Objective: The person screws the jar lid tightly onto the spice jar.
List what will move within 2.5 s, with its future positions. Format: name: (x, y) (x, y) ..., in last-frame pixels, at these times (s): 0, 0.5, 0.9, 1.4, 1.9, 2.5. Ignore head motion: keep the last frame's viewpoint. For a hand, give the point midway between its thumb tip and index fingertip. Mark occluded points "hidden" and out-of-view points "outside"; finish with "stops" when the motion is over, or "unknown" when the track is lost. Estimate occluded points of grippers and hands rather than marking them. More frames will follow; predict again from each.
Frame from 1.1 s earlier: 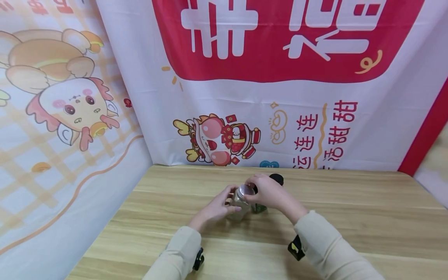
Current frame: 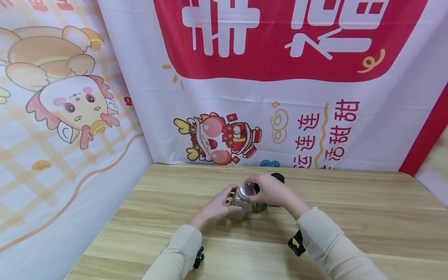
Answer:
silver jar lid: (247, 190) (247, 190) (246, 189) (246, 190) (242, 190) (237, 189)
right hand: (241, 193) (241, 193) (240, 193) (240, 193) (239, 191) (256, 170)

